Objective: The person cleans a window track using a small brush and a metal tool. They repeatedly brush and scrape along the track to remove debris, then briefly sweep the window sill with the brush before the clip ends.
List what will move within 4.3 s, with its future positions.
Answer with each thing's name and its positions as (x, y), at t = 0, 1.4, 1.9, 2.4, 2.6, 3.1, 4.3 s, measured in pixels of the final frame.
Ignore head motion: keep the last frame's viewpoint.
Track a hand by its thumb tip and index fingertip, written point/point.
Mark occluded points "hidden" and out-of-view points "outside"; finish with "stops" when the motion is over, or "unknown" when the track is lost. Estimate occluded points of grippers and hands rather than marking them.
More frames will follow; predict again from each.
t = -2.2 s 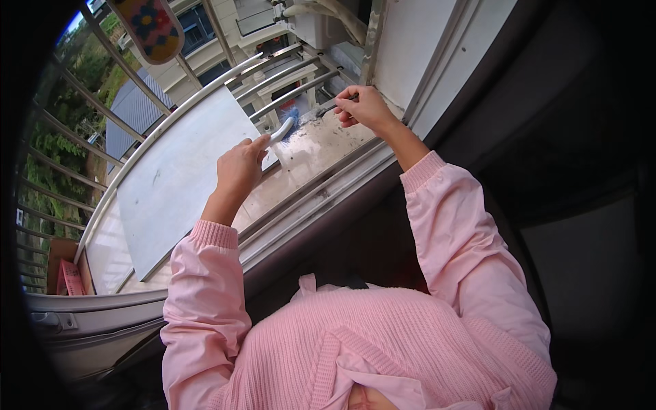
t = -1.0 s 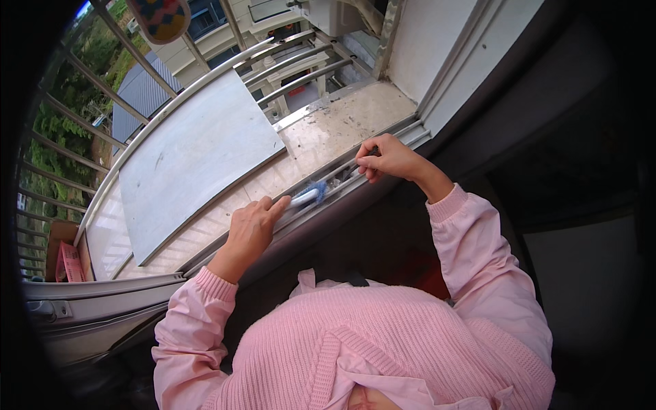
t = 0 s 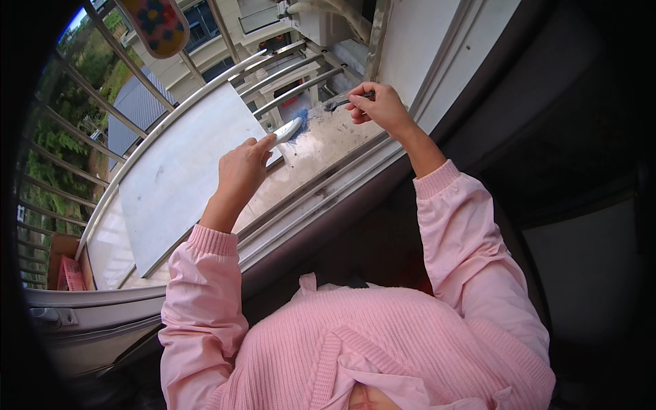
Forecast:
white brush with blue bristles: (287, 131) (299, 204) (297, 204) (301, 184) (287, 104) (275, 207) (303, 204)
small thin black brush: (346, 101) (375, 157) (340, 178) (336, 164) (329, 91) (383, 153) (347, 182)
left hand: (266, 154)/(274, 138) (275, 224)/(285, 208) (274, 224)/(283, 209) (280, 206)/(287, 190) (265, 131)/(271, 118) (255, 228)/(262, 209) (277, 224)/(287, 209)
right hand: (349, 96)/(348, 98) (376, 146)/(376, 150) (343, 170)/(343, 172) (334, 153)/(332, 160) (335, 85)/(334, 89) (388, 142)/(386, 150) (343, 172)/(343, 180)

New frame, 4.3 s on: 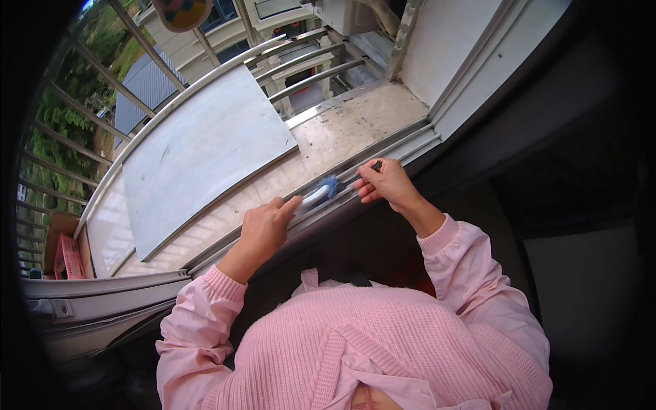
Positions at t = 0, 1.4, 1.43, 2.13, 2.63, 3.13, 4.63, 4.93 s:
white brush with blue bristles: (315, 196) (295, 205) (294, 205) (308, 200) (301, 95) (289, 215) (327, 199) (319, 154)
small thin black brush: (362, 176) (383, 161) (381, 161) (353, 177) (350, 72) (401, 154) (368, 186) (364, 143)
left hand: (286, 215)/(298, 200) (268, 222)/(276, 208) (268, 223)/(276, 209) (288, 218)/(295, 202) (279, 131)/(285, 113) (260, 233)/(271, 214) (299, 215)/(312, 198) (292, 170)/(304, 152)
right hand: (359, 167)/(358, 174) (387, 152)/(387, 157) (385, 153)/(385, 158) (348, 168)/(350, 175) (350, 70)/(347, 78) (408, 145)/(404, 149) (370, 179)/(366, 184) (372, 131)/(365, 136)

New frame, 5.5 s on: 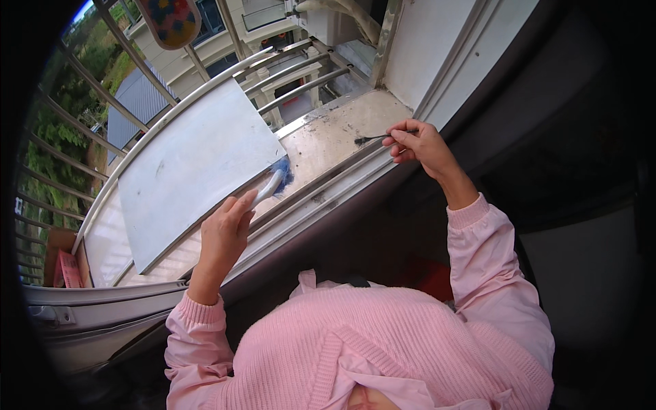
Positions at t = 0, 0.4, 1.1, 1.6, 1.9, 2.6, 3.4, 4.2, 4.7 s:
white brush with blue bristles: (269, 188) (294, 225) (316, 209) (332, 193) (300, 113) (303, 231) (306, 228) (319, 207) (293, 155)
small thin black brush: (381, 136) (400, 162) (359, 181) (372, 179) (361, 90) (376, 186) (372, 187) (355, 190) (372, 120)
left hand: (250, 212)/(256, 192) (269, 246)/(278, 228) (287, 227)/(300, 212) (305, 210)/(313, 192) (280, 137)/(285, 128) (278, 250)/(288, 232) (282, 251)/(293, 231) (294, 226)/(304, 205) (273, 183)/(279, 164)
right hand: (392, 129)/(388, 132) (407, 155)/(404, 159) (363, 174)/(363, 180) (377, 165)/(371, 169) (366, 85)/(363, 89) (385, 182)/(381, 184) (381, 181)/(377, 184) (364, 179)/(357, 184) (382, 113)/(376, 119)

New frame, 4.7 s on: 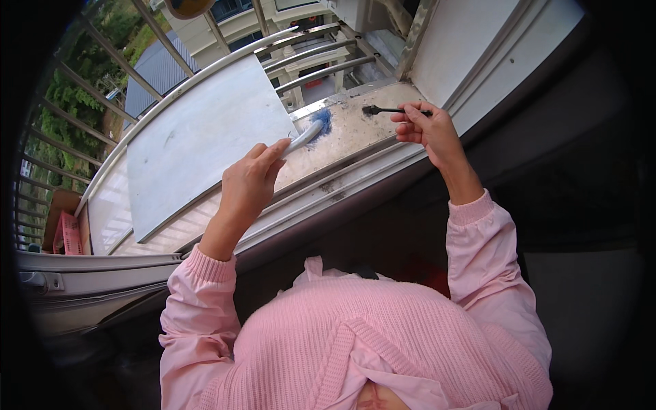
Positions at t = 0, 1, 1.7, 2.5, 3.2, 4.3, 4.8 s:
white brush with blue bristles: (305, 135) (321, 199) (299, 139) (267, 191) (270, 193) stops
small thin black brush: (394, 110) (362, 186) (447, 123) (457, 145) (462, 140) (458, 140) (444, 149)
left hand: (280, 163)/(289, 143) (294, 215)/(305, 200) (277, 164)/(282, 144) (257, 212)/(253, 191) stops
right hand: (405, 105)/(398, 110) (366, 180)/(362, 186) (453, 120)/(448, 122) (460, 144)/(458, 144) (460, 139)/(458, 141) (457, 137)/(456, 141) (451, 141)/(448, 146)

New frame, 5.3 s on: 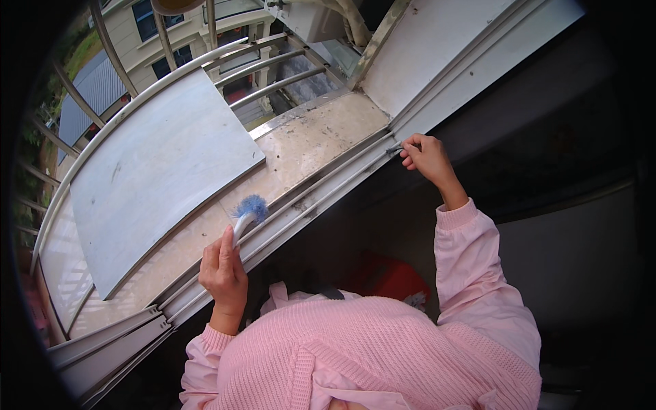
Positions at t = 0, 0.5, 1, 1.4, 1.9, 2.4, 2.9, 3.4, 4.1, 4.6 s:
small thin black brush: (401, 149) (401, 152) (397, 152) (396, 160) (392, 155) (407, 151) (377, 168) (390, 152) (373, 169) (390, 162)
right hand: (403, 147)/(400, 150) (401, 148)/(399, 151) (398, 149)/(398, 152) (398, 160)/(397, 160) (394, 157)/(392, 158) (406, 148)/(404, 151) (379, 167)/(379, 168) (389, 150)/(389, 154) (376, 167)/(375, 173) (392, 161)/(393, 164)

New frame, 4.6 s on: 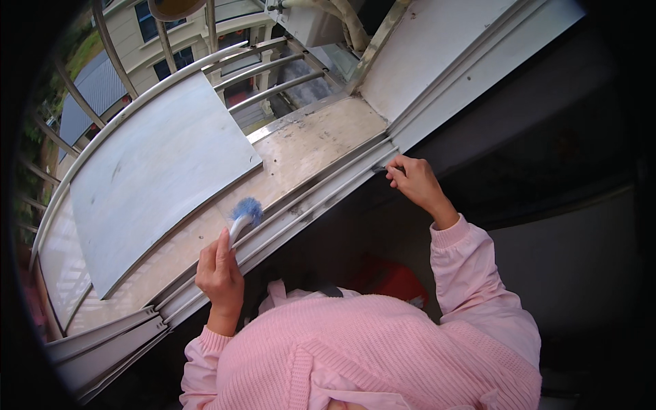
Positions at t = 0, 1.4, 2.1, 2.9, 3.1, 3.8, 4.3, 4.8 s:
white brush with blue bristles: (240, 223) (223, 236) (190, 353) (196, 367) (201, 370) (205, 368) (208, 372) (202, 374)
small thin black brush: (386, 168) (334, 162) (140, 305) (148, 304) (130, 302) (121, 297) (141, 282) (134, 300)
left hand: (229, 249)/(225, 228) (223, 261)/(207, 244) (203, 359)/(186, 351) (202, 372)/(202, 371) (204, 373)/(207, 374) (211, 375)/(203, 370) (215, 377)/(205, 374) (211, 382)/(198, 375)
right hand: (389, 167)/(389, 170) (345, 156)/(337, 160) (134, 295)/(144, 303) (135, 288)/(146, 296) (124, 284)/(133, 296) (116, 279)/(127, 290) (119, 274)/(132, 280) (127, 292)/(138, 294)

